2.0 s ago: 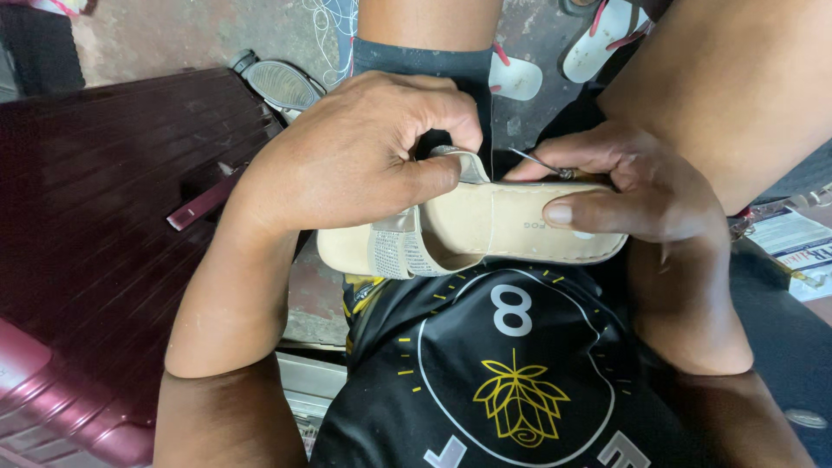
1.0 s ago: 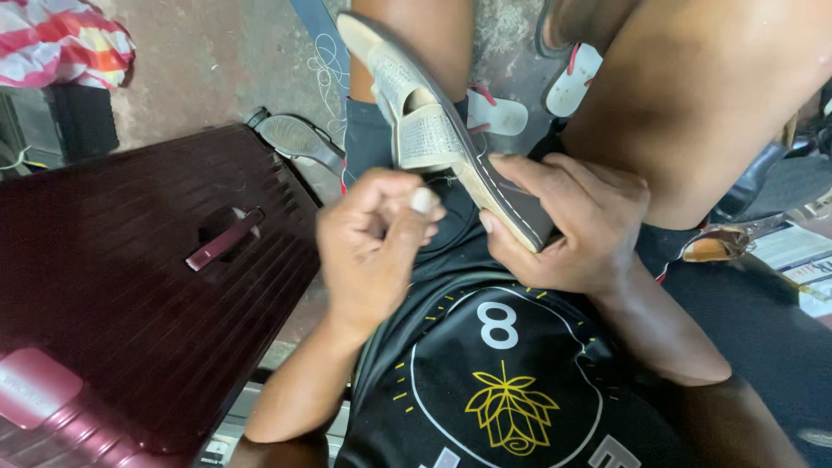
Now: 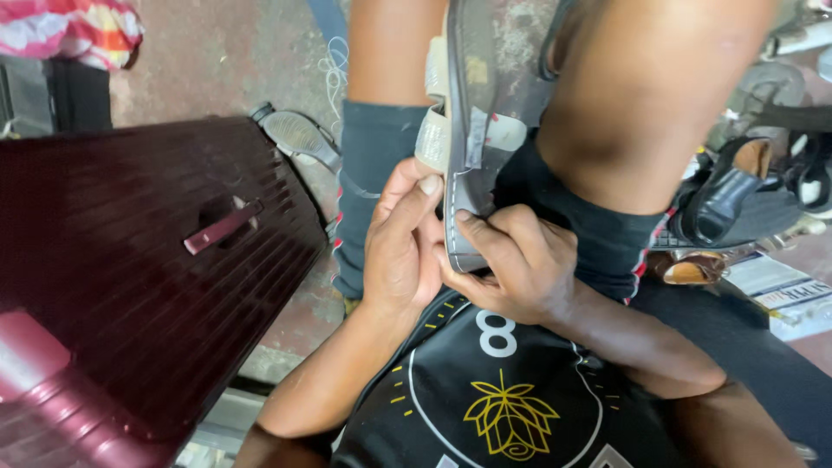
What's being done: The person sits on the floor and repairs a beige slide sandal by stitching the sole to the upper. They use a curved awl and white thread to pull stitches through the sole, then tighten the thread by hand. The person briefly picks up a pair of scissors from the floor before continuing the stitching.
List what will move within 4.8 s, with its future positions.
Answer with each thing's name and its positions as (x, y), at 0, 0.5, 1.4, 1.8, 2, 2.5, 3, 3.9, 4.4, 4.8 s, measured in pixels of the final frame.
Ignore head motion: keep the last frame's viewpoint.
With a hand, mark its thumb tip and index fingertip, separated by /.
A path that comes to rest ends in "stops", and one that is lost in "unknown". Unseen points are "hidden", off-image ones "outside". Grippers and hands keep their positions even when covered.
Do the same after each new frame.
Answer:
beige slide sandal with rhinestone straps: (464, 130) (478, 119) (519, 92) (523, 75) (519, 79) (541, 73) (506, 74) (493, 82) (510, 87) (505, 84)
wooden-handled stitching awl: hidden hidden (635, 122) (655, 116) (644, 115) (647, 98) (605, 132) (572, 150) hidden hidden
white thread: (364, 192) (375, 195) (424, 156) (425, 149) (423, 141) (438, 123) (409, 126) (393, 129) (404, 125) (400, 126)
left hand: (431, 185)/(440, 169) (452, 165)/(465, 148) (551, 169)/(521, 139) (554, 161)/(526, 132) (548, 155)/(515, 124) (553, 138)/(524, 112) (461, 102)/(462, 84) (447, 126)/(442, 107) (473, 129)/(461, 108) (470, 126)/(460, 103)
right hand: (446, 248)/(469, 213) (462, 234)/(478, 206) (574, 147)/(611, 108) (593, 129)/(628, 111) (583, 138)/(622, 113) (600, 114)/(623, 99) (589, 132)/(578, 93) (539, 140)/(518, 106) (566, 148)/(541, 105) (556, 144)/(535, 104)

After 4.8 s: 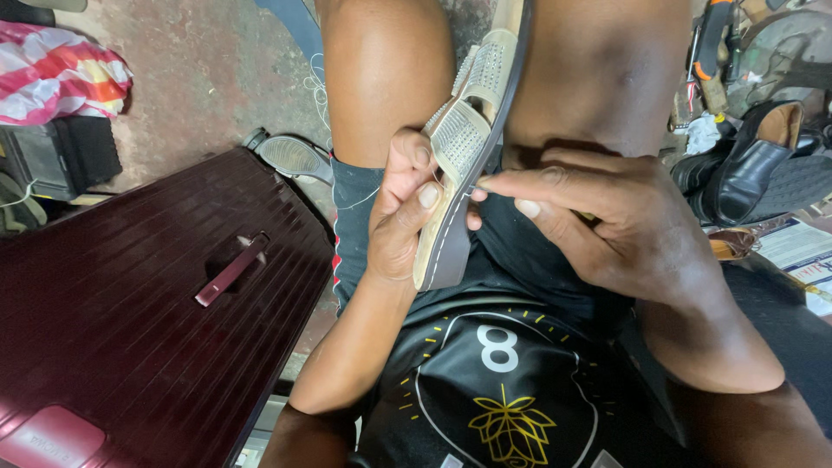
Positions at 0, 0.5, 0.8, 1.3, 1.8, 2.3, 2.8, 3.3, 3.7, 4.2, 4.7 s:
wooden-handled stitching awl: hidden hidden hidden (550, 184) (542, 182) (541, 177) (504, 179) (504, 186) (499, 183) hidden hidden
white thread: (367, 198) (376, 190) (377, 183) (368, 188) (359, 188) (368, 184) (357, 176) (360, 174) (359, 164) (362, 170) (356, 181)
left hand: (435, 190)/(425, 161) (461, 179)/(444, 167) (479, 183)/(454, 169) (475, 188)/(460, 173) (467, 191)/(464, 176) (471, 191)/(464, 165) (467, 192)/(466, 173) (472, 199)/(470, 175) (468, 194)/(466, 175) (477, 192)/(472, 162) (476, 188)/(450, 154)
right hand: (523, 204)/(493, 173) (549, 200)/(513, 166) (555, 193)/(517, 164) (535, 186)/(521, 163) (514, 182)/(505, 164) (512, 180)/(503, 167) (509, 181)/(501, 169) (512, 187)/(507, 175) (504, 187)/(501, 175) (513, 185)/(519, 177) (540, 160)/(550, 166)

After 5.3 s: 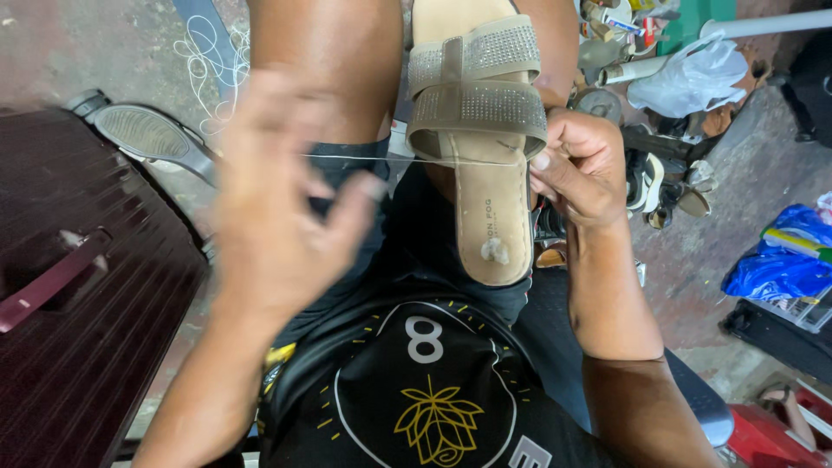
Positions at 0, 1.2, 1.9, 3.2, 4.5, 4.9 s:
beige slide sandal with rhinestone straps: (484, 133) (445, 144) (435, 148) (435, 139) (416, 144) (416, 144)
wooden-handled stitching awl: hidden (507, 190) hidden (479, 179) (487, 224) (496, 217)
white thread: (377, 159) (331, 168) (316, 170) (341, 170) (415, 186) (400, 169)
left hand: (365, 156)/(341, 133) (424, 187)/(423, 179) (416, 182)/(403, 173) (448, 198)/(416, 162) (404, 188)/(394, 170) (373, 182)/(381, 153)
right hand: (537, 157)/(538, 166) (467, 184)/(476, 178) (454, 190)/(484, 191) (475, 197)/(522, 182) (445, 198)/(454, 176) (447, 214)/(456, 207)

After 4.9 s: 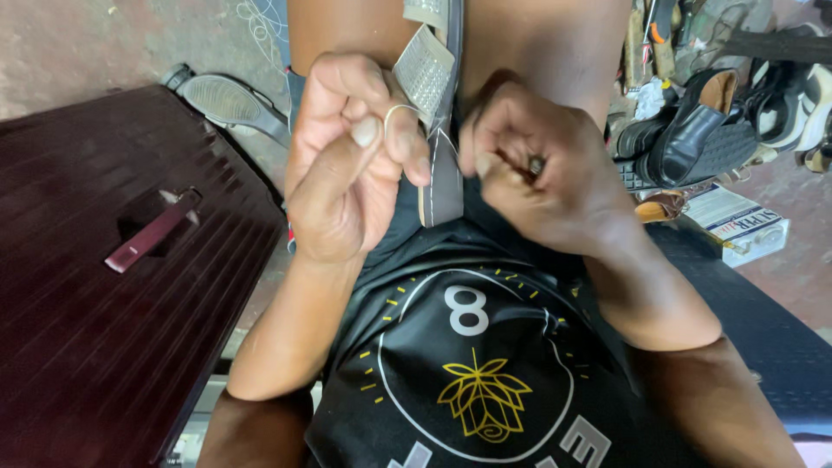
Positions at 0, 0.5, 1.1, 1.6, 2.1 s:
wooden-handled stitching awl: (534, 165) (538, 158) (543, 148) (524, 156) hidden
white thread: (406, 110) (406, 94) (390, 81) (412, 81) (383, 74)
left hand: (369, 129)/(377, 92) (371, 139)/(369, 96) (350, 138)/(353, 86) (361, 144)/(373, 83) (330, 143)/(341, 92)
right hand: (474, 163)/(481, 155) (454, 123)/(459, 106) (468, 137)/(484, 105) (469, 144)/(484, 96) (457, 125)/(464, 113)

